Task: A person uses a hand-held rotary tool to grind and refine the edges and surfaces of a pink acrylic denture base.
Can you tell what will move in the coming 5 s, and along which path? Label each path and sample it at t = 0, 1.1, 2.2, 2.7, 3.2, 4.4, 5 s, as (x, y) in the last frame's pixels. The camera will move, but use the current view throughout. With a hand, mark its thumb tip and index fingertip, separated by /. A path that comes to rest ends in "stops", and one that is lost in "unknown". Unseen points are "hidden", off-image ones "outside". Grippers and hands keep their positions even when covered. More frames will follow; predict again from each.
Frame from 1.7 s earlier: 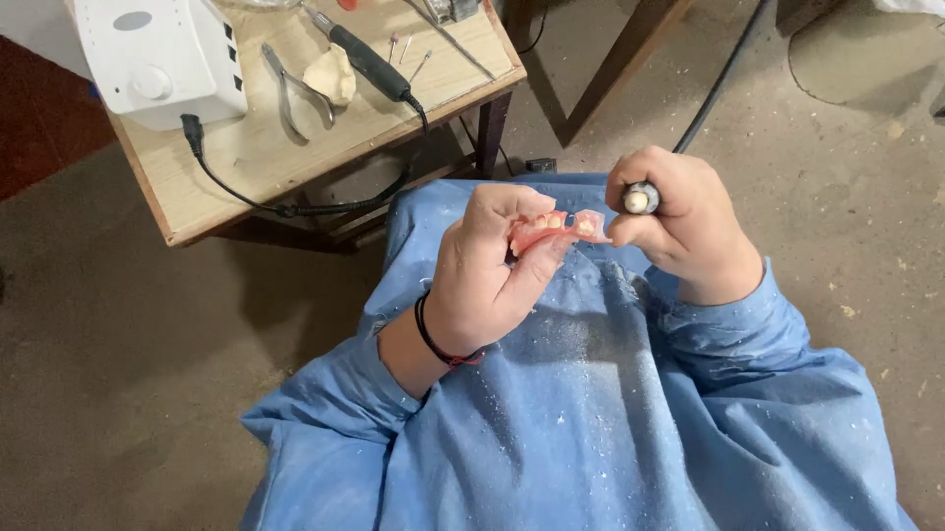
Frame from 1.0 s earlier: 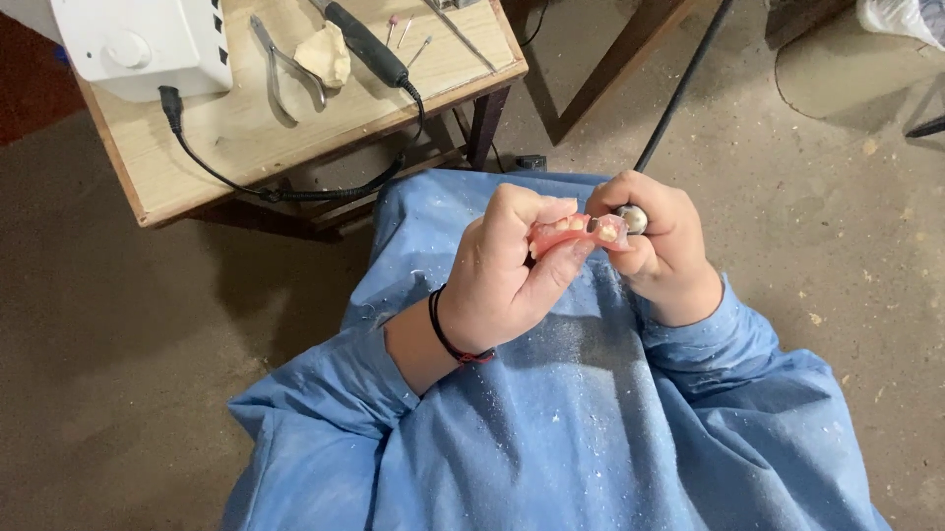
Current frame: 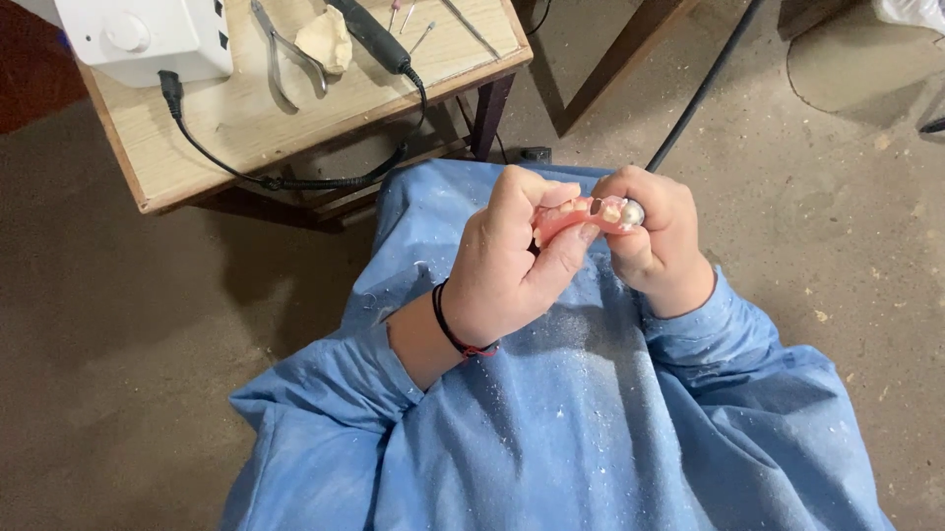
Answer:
pink acrylic denture: (582, 217) (579, 231) (572, 248) (573, 254) (572, 248) (571, 220) (580, 224)
corded rotary handpiece: (631, 212) (636, 218) (628, 216) (624, 216) (621, 213) (610, 202) (617, 204)
left hand: (586, 229)/(558, 201) (568, 233)/(561, 216) (569, 246)/(560, 174) (574, 243)/(584, 214) (572, 235)/(578, 210) (563, 201)/(564, 175) (570, 211)/(572, 179)
right hand: (628, 230)/(601, 218) (593, 255)/(635, 209) (621, 260)/(600, 214) (615, 263)/(605, 215) (611, 257)/(597, 213) (592, 213)/(601, 220) (616, 242)/(582, 221)

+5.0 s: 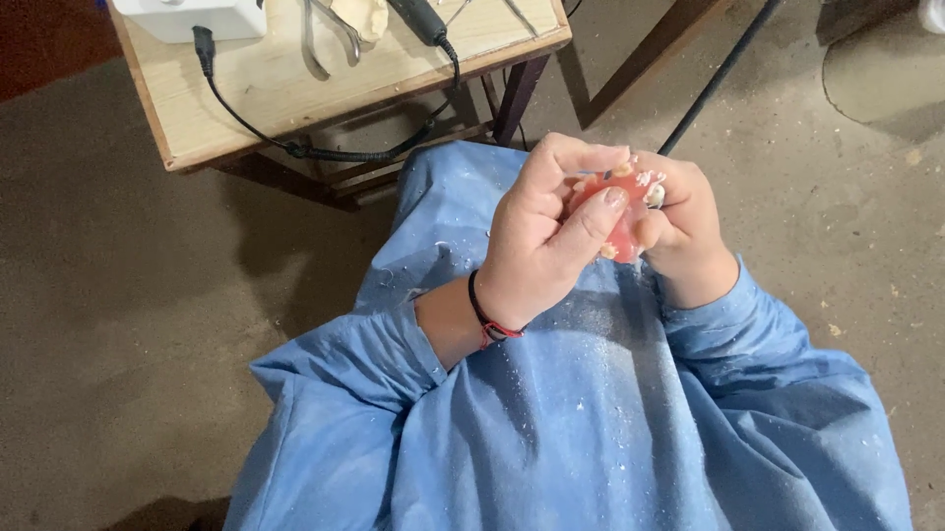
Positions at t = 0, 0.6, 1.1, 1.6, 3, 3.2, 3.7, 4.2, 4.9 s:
pink acrylic denture: (619, 209) (614, 199) (607, 196) (600, 192) (608, 203) (607, 198) (613, 209) (613, 205) (603, 198)
corded rotary handpiece: (654, 193) (645, 193) (642, 192) (634, 193) (661, 182) (643, 192) (651, 199) (643, 202) (637, 195)
left hand: (610, 195)/(614, 162) (608, 183)/(611, 151) (609, 179)/(611, 147) (600, 176)/(601, 146) (614, 189)/(624, 168) (607, 181)/(614, 153) (611, 197)/(617, 165) (609, 192)/(617, 163) (605, 187)/(610, 153)
right hand: (652, 231)/(613, 210) (640, 219)/(622, 222) (634, 213)/(615, 216) (625, 203)/(613, 215) (639, 227)/(649, 191) (635, 205)/(595, 190) (622, 224)/(621, 233) (612, 227)/(629, 240) (607, 221)/(618, 231)

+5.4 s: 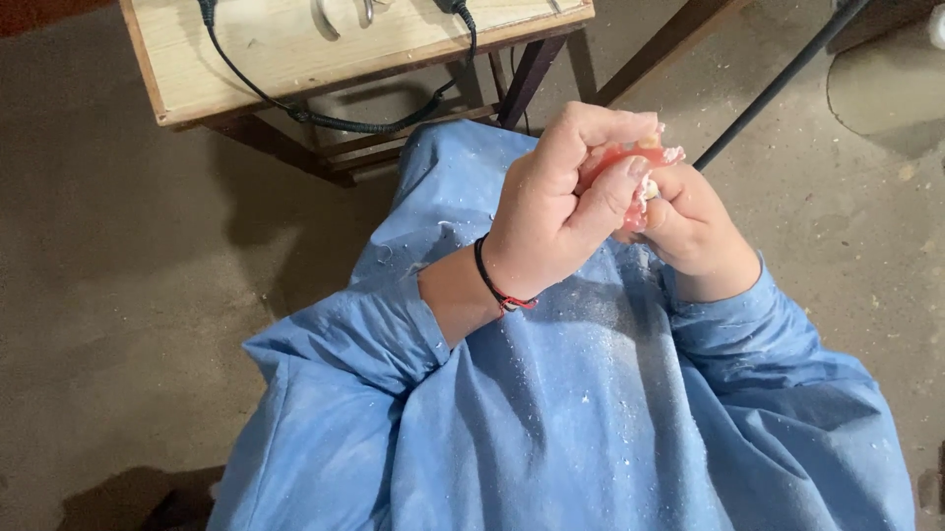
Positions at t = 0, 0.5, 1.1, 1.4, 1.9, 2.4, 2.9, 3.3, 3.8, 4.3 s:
pink acrylic denture: (632, 177) (628, 175) (627, 171) (629, 173) (663, 192) (661, 185) (650, 178) stops
corded rotary handpiece: (651, 187) (651, 187) (652, 182) (648, 192) (693, 189) (687, 190) (665, 191) (676, 183) (685, 181) (675, 181)
left hand: (633, 166)/(643, 131) (630, 167)/(641, 139) (628, 157)/(644, 133) (629, 162)/(644, 136) (660, 180)/(673, 144) (661, 167)/(674, 137) (654, 161)/(669, 133) (656, 162)/(668, 146) (657, 165)/(670, 141) (657, 157)/(670, 127)
right hand: (630, 201)/(633, 232) (622, 207)/(627, 221) (630, 201)/(622, 213) (620, 212)/(620, 215) (661, 200)/(642, 207) (663, 196)/(647, 212) (658, 193)/(641, 213) (674, 197)/(649, 215) (665, 199)/(654, 185) (656, 185)/(641, 189)

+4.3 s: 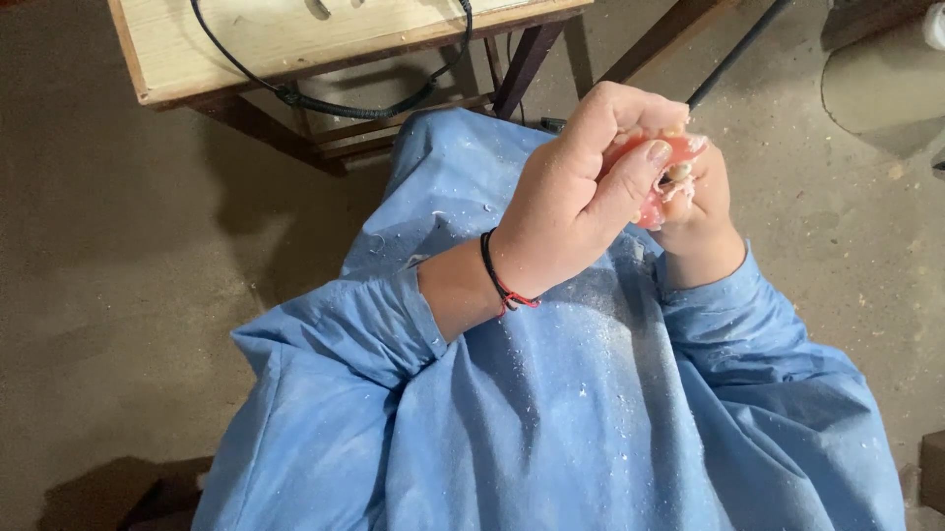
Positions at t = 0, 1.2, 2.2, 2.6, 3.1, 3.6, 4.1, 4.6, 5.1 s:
pink acrylic denture: (653, 167) (632, 155) (628, 168) (629, 165) (631, 165) (637, 165) (654, 191) (654, 187) (651, 181)
corded rotary handpiece: (673, 174) (654, 165) (664, 180) (666, 185) (675, 195) (677, 194) (673, 188) (671, 195) (674, 201)
left hand: (658, 148)/(672, 118) (624, 140)/(643, 125) (641, 155)/(666, 87) (643, 150)/(667, 90) (645, 151)/(666, 89) (650, 150)/(675, 87) (659, 165)/(704, 125) (661, 160)/(703, 121) (659, 153)/(697, 106)
right hand: (655, 178)/(638, 183) (615, 189)/(628, 184) (637, 200)/(612, 163) (646, 210)/(617, 178) (652, 216)/(651, 197) (653, 212)/(650, 200) (638, 210)/(648, 210) (648, 223)/(643, 213) (650, 228)/(643, 204)

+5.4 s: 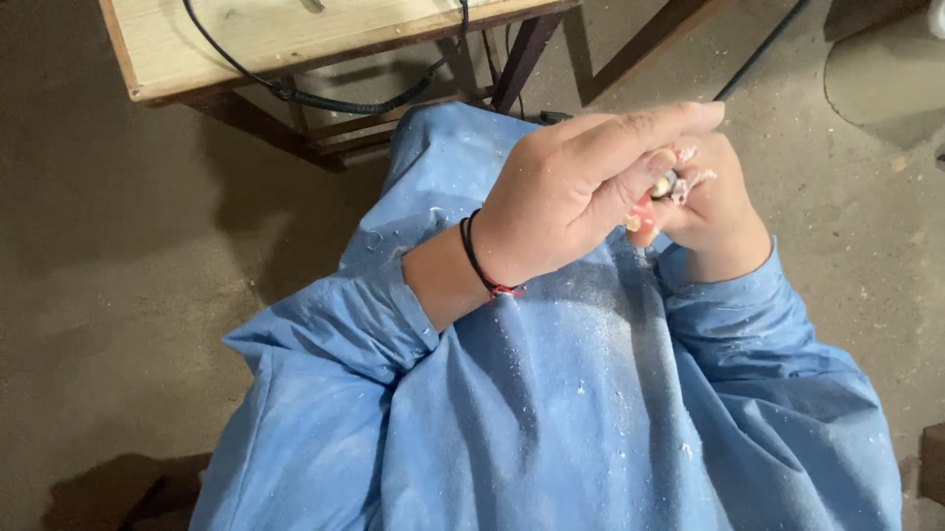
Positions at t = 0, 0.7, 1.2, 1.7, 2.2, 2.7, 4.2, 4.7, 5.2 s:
pink acrylic denture: (645, 195) (637, 165) (622, 180) (627, 178) (626, 178) (618, 173) (640, 182) (641, 180) (626, 177)
corded rotary handpiece: (666, 183) (674, 186) (672, 181) (669, 177) (672, 186) (664, 170) (684, 169) (681, 169) (677, 160)
left hand: (658, 157)/(703, 119) (654, 145)/(679, 95) (634, 142)/(645, 128) (643, 136)/(643, 139) (638, 142)/(643, 133) (625, 135)/(625, 109) (633, 218)/(663, 134) (633, 211)/(656, 132) (623, 210)/(647, 128)
right hand: (628, 200)/(648, 210) (650, 220)/(639, 185) (637, 224)/(644, 178) (634, 191)/(646, 181) (634, 199)/(648, 180) (631, 205)/(638, 177) (660, 205)/(659, 181) (673, 202)/(640, 184) (640, 200)/(649, 170)

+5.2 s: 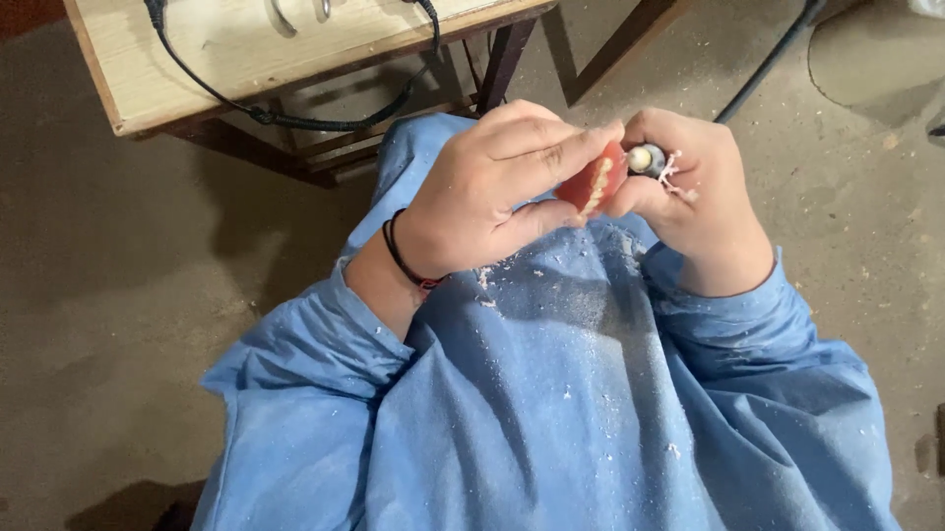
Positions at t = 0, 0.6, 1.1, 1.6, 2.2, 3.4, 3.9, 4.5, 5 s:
pink acrylic denture: (595, 180) (580, 171) (574, 165) (569, 163) (564, 166) (575, 157) (569, 154) (567, 153) (562, 149)
corded rotary handpiece: (648, 159) (626, 160) (621, 162) (618, 148) (611, 166) (620, 164) (615, 170) (613, 166) (608, 167)
left hand: (597, 212)/(609, 132) (578, 198)/(593, 125) (573, 191)/(588, 123) (568, 190)/(583, 120) (563, 193)/(577, 125) (580, 188)/(587, 114) (574, 186)/(579, 117) (574, 188)/(579, 115) (565, 180)/(571, 111)
right hand: (612, 201)/(623, 170) (586, 188)/(612, 175) (590, 187)/(605, 173) (571, 181)/(619, 163) (568, 190)/(612, 173) (576, 199)/(611, 164) (572, 194)/(605, 169) (568, 195)/(614, 163) (566, 187)/(610, 161)

